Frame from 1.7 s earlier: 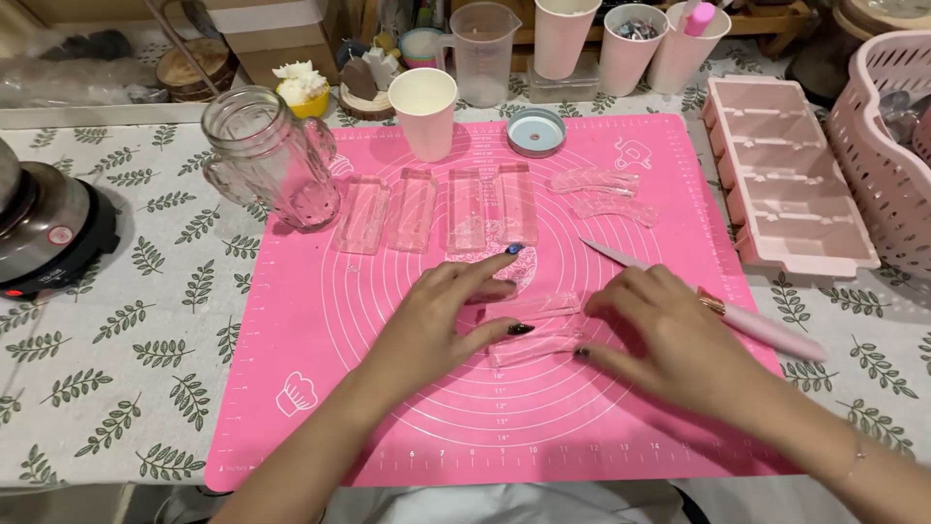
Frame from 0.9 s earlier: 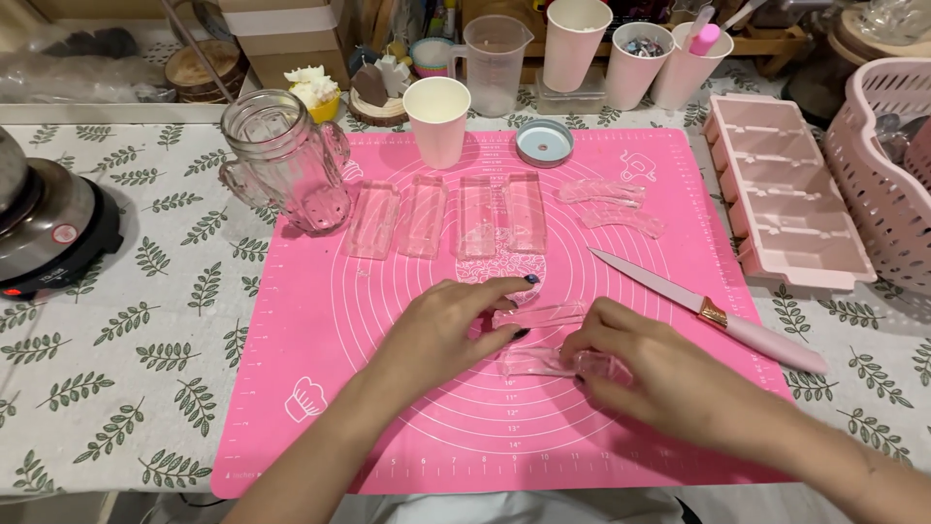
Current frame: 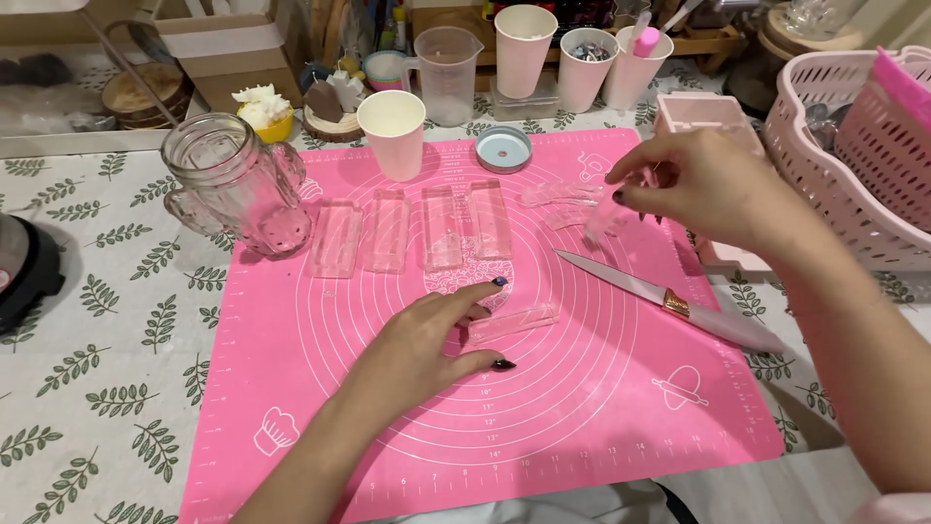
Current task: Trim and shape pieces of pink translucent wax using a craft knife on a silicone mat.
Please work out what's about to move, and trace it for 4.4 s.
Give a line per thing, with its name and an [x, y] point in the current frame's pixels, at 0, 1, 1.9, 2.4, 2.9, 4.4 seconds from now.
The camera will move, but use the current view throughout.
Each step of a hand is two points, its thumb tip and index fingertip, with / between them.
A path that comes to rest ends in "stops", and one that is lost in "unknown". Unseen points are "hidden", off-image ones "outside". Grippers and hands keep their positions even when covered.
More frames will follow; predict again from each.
pink-handled knife: [673, 303] [673, 303] [754, 306] [754, 295] [746, 269] [765, 300]
thin pink wax strip: [608, 215] [583, 240] [584, 248] stops
thin pink wax strip: [514, 322] [511, 316] [575, 184] [573, 158] [563, 168] [563, 168]
pink translucent wax block: [489, 220] [489, 220] [489, 220] [489, 220] [496, 222] [497, 200]
left hand: [501, 365]/[495, 283] [493, 339]/[497, 289] [596, 161]/[593, 101] [556, 155]/[579, 124] [506, 192]/[479, 140] [515, 195]/[459, 107]
right hand: [625, 199]/[619, 180] [627, 245]/[638, 213] [682, 336]/[677, 284] [670, 337]/[667, 306] [702, 304]/[705, 281] [708, 309]/[706, 283]

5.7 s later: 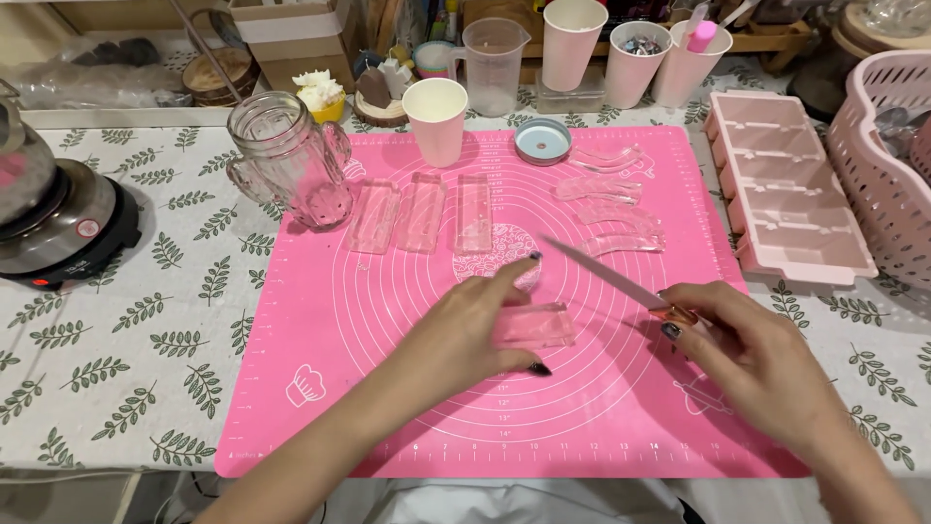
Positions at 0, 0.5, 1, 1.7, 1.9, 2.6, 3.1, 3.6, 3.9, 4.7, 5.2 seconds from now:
pink-handled knife: [666, 310] [615, 311] [599, 313] [643, 300] [648, 312] [581, 333] [609, 310] [635, 300] [614, 308] [611, 313] [603, 320]
pink translucent wax block: [534, 326] [521, 331] [516, 330] [515, 338] [516, 340] [519, 358] [542, 323] stops
left hand: [536, 364]/[534, 272] [500, 356]/[478, 258] [501, 359]/[478, 259] [501, 369]/[483, 266] [502, 374]/[485, 268] [509, 389]/[472, 277] [527, 353]/[479, 248] [515, 354]/[460, 227] [460, 267]/[438, 203] [576, 269]/[577, 222] [564, 275]/[566, 231]
right hand: [685, 337]/[674, 299] [626, 325]/[614, 297] [607, 330]/[593, 298] [664, 316]/[653, 284] [662, 327]/[658, 302] [559, 370]/[561, 354] [587, 346]/[582, 300] [652, 323]/[642, 290] [640, 325]/[613, 293] [626, 331]/[605, 301] [622, 341]/[604, 306]

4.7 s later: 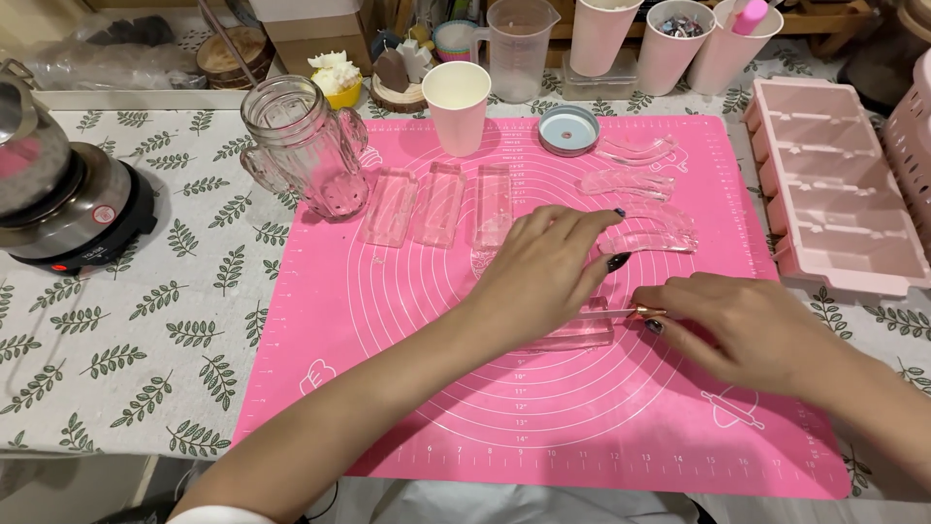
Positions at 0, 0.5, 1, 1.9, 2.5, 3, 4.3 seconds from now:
pink-handled knife: [640, 311] [630, 318] [617, 318] [614, 320] [611, 317] [635, 315] [713, 315]
pink translucent wax block: [570, 327] [570, 327] [570, 327] [570, 327] [552, 319] [556, 317] [558, 313]
left hand: [606, 265]/[609, 214] [592, 271]/[596, 224] [593, 277]/[592, 230] [458, 246]/[463, 199] [543, 360]/[550, 256] [545, 352]/[536, 251] [543, 349]/[546, 261]
right hand: [656, 331]/[634, 298] [650, 341]/[632, 304] [650, 339]/[623, 309] [673, 344]/[629, 308] [650, 339]/[630, 314] [692, 331]/[647, 300] [732, 341]/[733, 320]

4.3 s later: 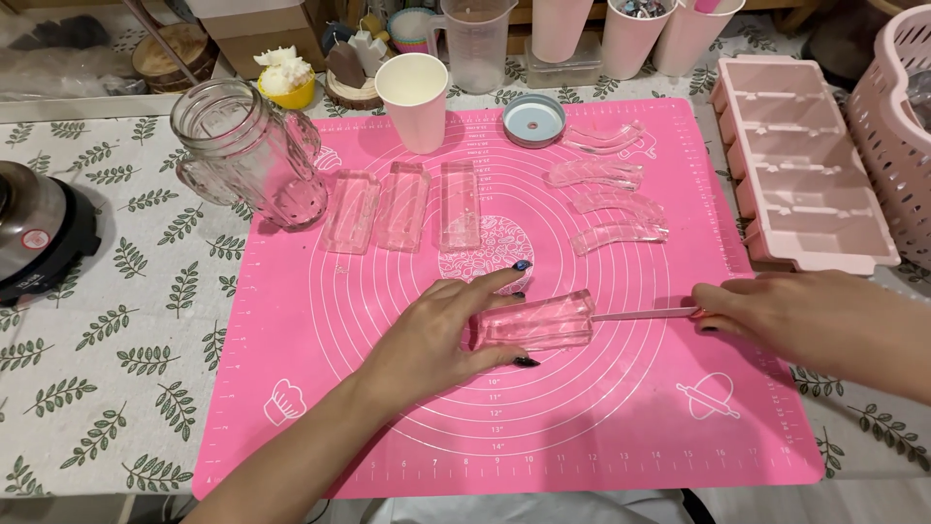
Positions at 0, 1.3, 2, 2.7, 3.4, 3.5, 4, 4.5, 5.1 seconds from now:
pink-handled knife: [695, 311] [630, 266] [580, 238] [622, 312] [645, 261] [645, 264] [603, 271] [594, 280] [593, 285]
pink translucent wax block: [535, 323] [539, 329] [547, 349] [550, 376] [542, 376] stops
left hand: [521, 363]/[519, 270] [525, 308]/[534, 268] [522, 274]/[509, 246] [527, 406]/[526, 318] [500, 335]/[459, 226] [469, 308]/[429, 210] [475, 241]/[462, 186] [514, 275]/[513, 236] [518, 284]/[522, 264]
right hand: [715, 338]/[716, 314] [610, 304]/[616, 275] [573, 263]/[589, 248] [591, 368]/[617, 313] [651, 281]/[645, 254] [665, 280]/[652, 244] [613, 287]/[613, 253] [616, 299]/[605, 268] [612, 307]/[605, 281]

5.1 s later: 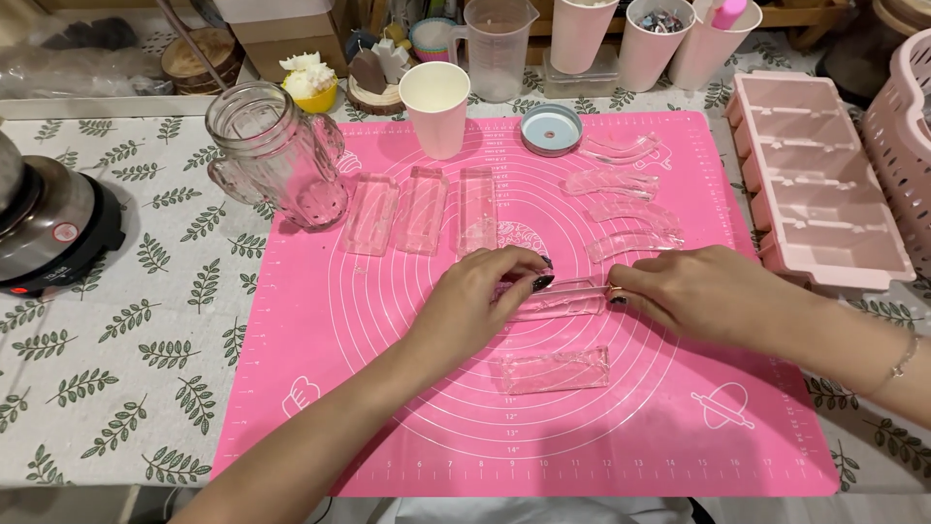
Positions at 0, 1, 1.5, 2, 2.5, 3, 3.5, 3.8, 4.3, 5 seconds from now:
pink-handled knife: [605, 288] [596, 294] [594, 290] [597, 298] [612, 305] [606, 293] [646, 287] [693, 285] [738, 284] [755, 293]
left hand: [534, 285]/[538, 266] [530, 289]/[550, 264] [529, 292]/[546, 274] [533, 296]/[548, 280] [524, 284]/[544, 267] [548, 344]/[558, 254] [540, 329]/[546, 241] [541, 332]/[551, 244] [547, 331]/[556, 242] [554, 338]/[559, 237]
right hand: [624, 310]/[617, 285] [621, 310]/[609, 284] [619, 310]/[608, 286] [617, 315]/[613, 291] [616, 332]/[625, 303] [620, 315]/[610, 280] [660, 306]/[654, 279] [711, 304]/[701, 276] [756, 300]/[748, 274] [775, 310]/[765, 282]

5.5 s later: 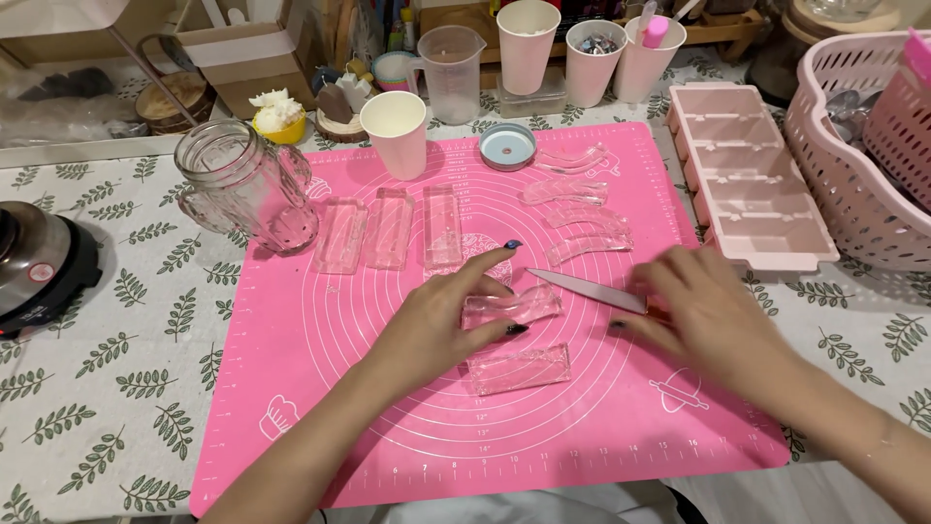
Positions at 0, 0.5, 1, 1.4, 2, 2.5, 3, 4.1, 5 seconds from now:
pink wax slice: [514, 307] [513, 324] [508, 328] [508, 328] [508, 328] [508, 328] [503, 328] [472, 180] [473, 223]
thin pink wax strip: hidden [518, 314] [522, 287] [533, 192] [648, 154] [629, 193] stops
left hand: [511, 329]/[513, 249] [505, 320]/[508, 248] [493, 290]/[497, 230] [445, 249]/[423, 182] [449, 264]/[439, 205] [449, 268]/[446, 209] [447, 265]/[444, 204] [429, 255]/[420, 203] [521, 404]/[535, 307]
right hand: [626, 324]/[638, 282] [554, 351]/[541, 304] [551, 292]/[533, 269] [559, 173]/[555, 156] [668, 166]/[659, 143] [616, 265]/[603, 234] [544, 341]/[534, 310] [493, 159]/[485, 143] [680, 341]/[685, 311]

